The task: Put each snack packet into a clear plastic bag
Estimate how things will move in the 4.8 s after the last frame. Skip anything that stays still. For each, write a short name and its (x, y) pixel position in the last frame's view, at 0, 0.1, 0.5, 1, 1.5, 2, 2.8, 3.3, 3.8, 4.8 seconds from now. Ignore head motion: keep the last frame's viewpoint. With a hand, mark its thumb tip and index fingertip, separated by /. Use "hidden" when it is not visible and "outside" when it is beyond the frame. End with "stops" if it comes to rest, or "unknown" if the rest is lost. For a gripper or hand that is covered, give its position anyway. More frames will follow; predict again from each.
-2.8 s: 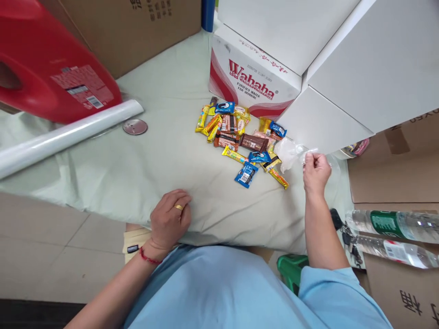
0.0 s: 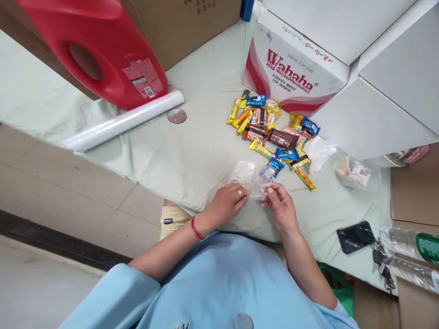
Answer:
clear plastic wrap sheet: (250, 179) (250, 180) (249, 181) (252, 183) (235, 175) (224, 169) (230, 181) (240, 192) (245, 198) (225, 182)
left hand: (248, 198)/(250, 200) (250, 200)/(250, 200) (248, 198)/(250, 200) (242, 190)/(238, 192) (200, 173)/(195, 170) (253, 187)/(249, 193) (186, 204)/(188, 205) (240, 186)/(241, 188) (237, 194)/(244, 180) (216, 175)/(220, 159)
right hand: (265, 191)/(266, 187) (260, 196)/(263, 187) (256, 201)/(264, 182) (265, 197)/(266, 196) (271, 207)/(273, 196) (260, 216)/(250, 201) (275, 192)/(274, 192) (271, 210)/(268, 209) (259, 179)/(262, 177) (258, 234)/(248, 226)

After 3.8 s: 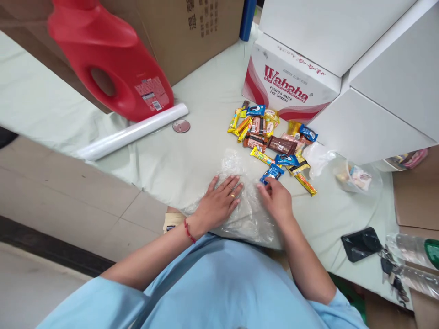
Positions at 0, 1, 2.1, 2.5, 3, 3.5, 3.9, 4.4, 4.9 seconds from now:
clear plastic wrap sheet: (246, 203) (224, 186) (220, 193) (220, 193) (220, 193) (220, 193) (220, 193) (220, 193) (224, 187)
dark brown snack packets: (282, 145) (282, 145) (283, 148) (296, 142) (236, 183) (246, 180) (248, 180) (230, 187) (231, 187)
left hand: (238, 199)/(245, 185) (218, 180)/(222, 165) (217, 182)/(221, 166) (217, 181)/(221, 166) (217, 181)/(221, 167) (217, 181)/(220, 167) (217, 181)/(220, 166) (215, 181)/(220, 167) (185, 208)/(209, 197)
right hand: (260, 185)/(263, 182) (260, 239)/(250, 232) (283, 155)/(287, 144) (291, 149)/(291, 141) (237, 191)/(235, 177) (251, 185)/(251, 170) (250, 188)/(247, 174) (233, 196)/(230, 178) (250, 231)/(244, 222)

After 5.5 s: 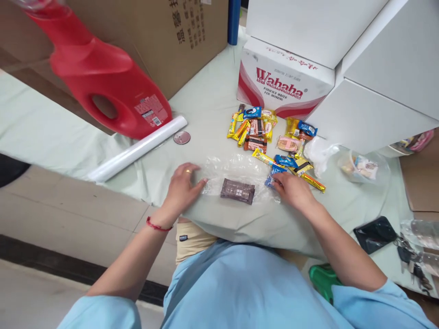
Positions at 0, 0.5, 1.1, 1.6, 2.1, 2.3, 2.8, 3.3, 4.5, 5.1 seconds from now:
clear plastic wrap sheet: (237, 180) (232, 181) (223, 183) (221, 182) (222, 188) (221, 190) (237, 188) (236, 188) (236, 196) (389, 156)
dark brown snack packets: (237, 191) (239, 190) (236, 190) (229, 186) (227, 188) (229, 190) (235, 188) (234, 189) (239, 197) (389, 157)
left hand: (202, 178)/(199, 172) (224, 202)/(238, 194) (229, 198)/(240, 193) (208, 183)/(212, 177) (219, 186)/(212, 189) (210, 188)/(209, 178) (242, 201)/(246, 190) (238, 207)/(245, 193) (240, 201)/(239, 190) (225, 202)/(230, 199)
right hand: (275, 181)/(273, 179) (242, 165)/(243, 151) (241, 185)/(235, 185) (238, 197)/(219, 192) (239, 202)/(222, 196) (239, 208)/(227, 191) (247, 205)/(237, 201) (257, 189)/(256, 190) (254, 192)/(246, 187) (405, 152)/(403, 143)

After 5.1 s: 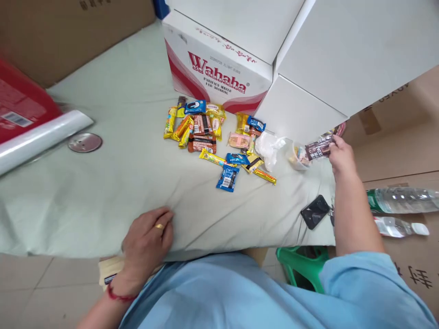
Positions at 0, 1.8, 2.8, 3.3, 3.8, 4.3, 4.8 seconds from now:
clear plastic wrap sheet: (319, 148) (298, 149) stops
dark brown snack packets: (319, 148) (298, 149) stops
clear plastic wrap sheet: hidden (268, 151) (216, 200) (209, 208) (201, 214) (209, 220) (209, 221)
right hand: (330, 143)/(328, 135) (268, 164)/(269, 162) (217, 203)/(217, 202) (209, 209)/(208, 211) (203, 222)/(209, 216) (211, 218)/(216, 215) (231, 220)/(235, 215)

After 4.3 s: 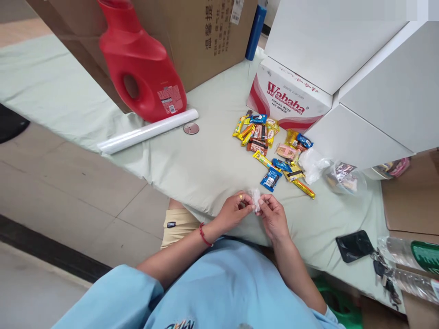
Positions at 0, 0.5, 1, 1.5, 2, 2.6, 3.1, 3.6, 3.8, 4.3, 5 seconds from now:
clear plastic wrap sheet: (255, 201) (256, 202) (247, 189) (249, 198) (251, 199) (256, 211) (250, 210) (250, 210) stops
left hand: (258, 204)/(252, 206) (239, 205)/(232, 204) (233, 193)/(228, 194) (231, 199)/(228, 200) (235, 193)/(234, 197) (243, 211)/(238, 212) (255, 205)/(247, 209) (252, 207)/(245, 210) (246, 196)/(239, 199) (236, 202)/(237, 191) (245, 204)/(245, 199)
right hand: (259, 199)/(260, 201) (273, 207)/(273, 208) (271, 214)/(269, 217) (276, 215)/(273, 218) (265, 201)/(262, 201) (271, 215)/(266, 214) (253, 219)/(246, 217) (252, 216)/(257, 215) (261, 208)/(260, 211) (269, 213)/(268, 213) (271, 210)/(265, 216)

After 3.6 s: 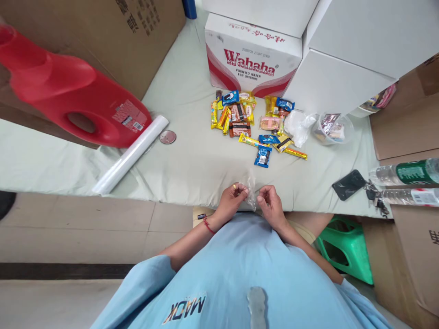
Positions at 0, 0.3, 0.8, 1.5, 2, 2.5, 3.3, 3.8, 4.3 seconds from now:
clear plastic wrap sheet: (251, 193) (251, 189) (253, 193) (252, 190) (247, 191) (245, 190) (244, 193) (240, 185) (238, 191)
left hand: (251, 191)/(247, 195) (244, 184)/(239, 187) (237, 191)/(235, 181) (245, 191)/(244, 185) (235, 195)/(235, 188) (236, 185)/(230, 182) (241, 191)/(236, 180) (216, 169)/(212, 174) (222, 180)/(222, 180)
right hand: (254, 197)/(258, 194) (260, 188)/(260, 190) (267, 191)/(267, 189) (268, 187)/(266, 192) (262, 184)/(261, 189) (258, 190)/(259, 184) (252, 191)/(252, 183) (267, 193)/(269, 194) (250, 190)/(249, 186)

